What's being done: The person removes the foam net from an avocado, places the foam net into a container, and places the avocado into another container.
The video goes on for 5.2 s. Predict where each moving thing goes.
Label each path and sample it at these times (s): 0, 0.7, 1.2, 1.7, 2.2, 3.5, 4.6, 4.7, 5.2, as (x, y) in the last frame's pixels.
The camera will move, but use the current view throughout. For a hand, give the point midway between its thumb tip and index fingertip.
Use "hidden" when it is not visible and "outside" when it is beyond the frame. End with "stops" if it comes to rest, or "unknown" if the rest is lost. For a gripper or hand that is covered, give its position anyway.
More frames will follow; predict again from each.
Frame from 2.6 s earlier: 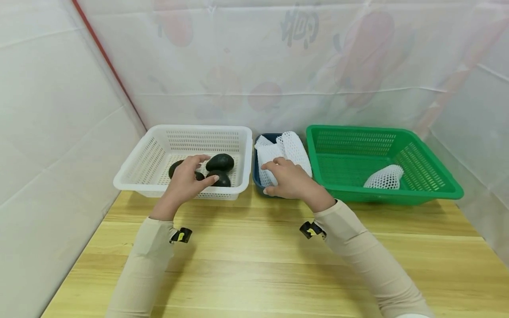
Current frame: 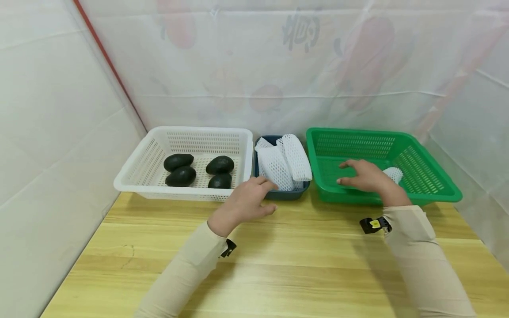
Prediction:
dark green avocado: hidden hidden hidden (380, 178) (380, 177) (371, 166) (358, 158) (356, 157) (340, 164)
white foam net: (392, 176) (392, 176) (392, 176) (379, 173) (378, 172) (371, 160) (358, 150) (357, 149) (342, 155)
left hand: (280, 200) (290, 210) (295, 213) (296, 219) (293, 219) (289, 205) (274, 211) (272, 211) (263, 216)
right hand: (343, 175) (364, 174) (378, 172) (371, 178) (370, 178) (368, 159) (359, 151) (359, 151) (346, 162)

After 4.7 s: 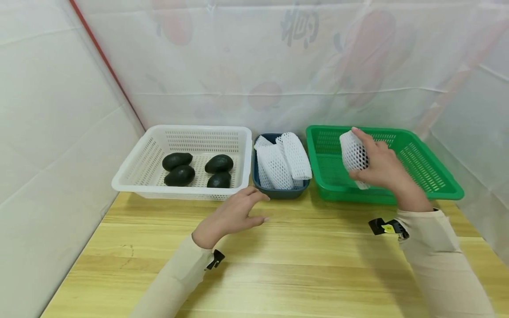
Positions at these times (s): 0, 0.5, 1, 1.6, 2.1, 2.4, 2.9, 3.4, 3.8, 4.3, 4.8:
dark green avocado: (356, 156) (340, 164) (327, 174) (313, 184) (298, 194) (289, 200) (281, 204) (274, 209) (271, 212) (274, 212) (275, 217)
white foam net: (355, 156) (337, 163) (324, 173) (310, 182) (295, 194) (286, 198) (278, 203) (272, 209) (268, 211) (271, 212) (273, 217)
left hand: (271, 211) (262, 216) (254, 218) (246, 218) (240, 218) (236, 217) (230, 218) (224, 217) (220, 216) (224, 217) (228, 218)
right hand: (359, 150) (346, 161) (331, 173) (317, 185) (303, 196) (295, 201) (286, 206) (281, 211) (279, 212) (278, 212) (284, 212)

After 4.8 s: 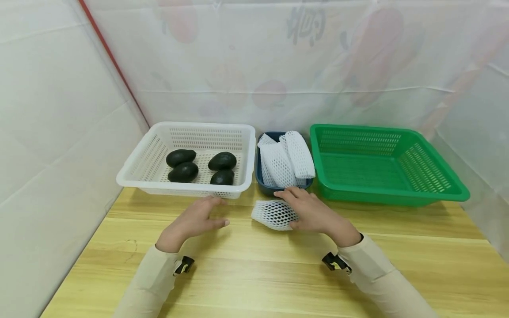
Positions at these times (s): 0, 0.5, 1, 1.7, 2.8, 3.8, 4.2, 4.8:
left hand: (231, 215) (246, 217) (255, 215) (264, 213) (267, 210) (268, 216) stops
right hand: (286, 210) (290, 211) (298, 218) (299, 220) (302, 220) (314, 220) (313, 220) (301, 220)

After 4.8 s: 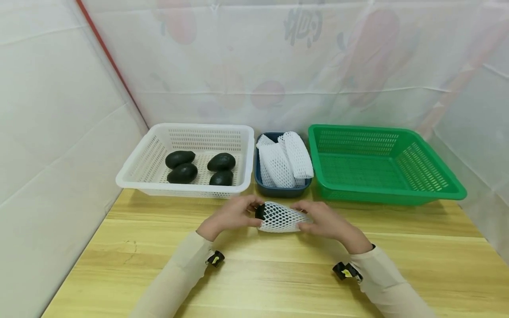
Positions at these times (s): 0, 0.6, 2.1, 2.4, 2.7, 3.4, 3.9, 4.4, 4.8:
dark green avocado: (273, 216) (272, 215) (268, 215) (270, 215) (267, 215) (257, 214) (252, 215) (241, 213) (235, 212)
white foam net: (283, 217) (282, 217) (281, 218) (282, 218) (282, 218) (295, 216) (292, 209) (288, 184) (276, 170)
left hand: (267, 217) (267, 218) (271, 219) (272, 219) (271, 219) (260, 218) (256, 219) (244, 218) (238, 215)
right hand: (299, 219) (298, 218) (290, 220) (289, 220) (292, 218) (308, 216) (308, 211) (300, 179) (288, 165)

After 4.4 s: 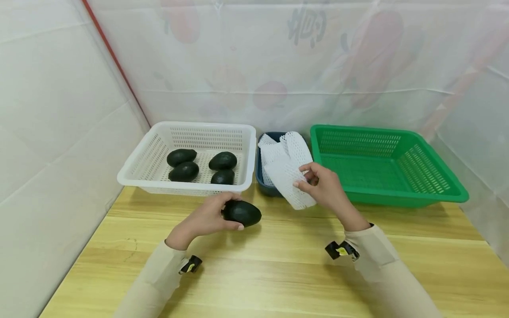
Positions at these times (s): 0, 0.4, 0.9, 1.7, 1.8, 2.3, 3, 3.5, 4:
dark green avocado: (242, 213) (236, 211) (235, 211) (232, 210) (232, 210) (229, 205) (223, 189) (210, 177) (195, 170)
white foam net: (290, 184) (278, 170) (272, 155) stops
left hand: (245, 217) (239, 215) (237, 214) (233, 213) (233, 213) (230, 207) (222, 192) (209, 178) (200, 166)
right hand: (302, 179) (290, 165) (283, 150) (285, 148) (285, 148) (287, 158) (272, 173) (261, 178) (260, 180)

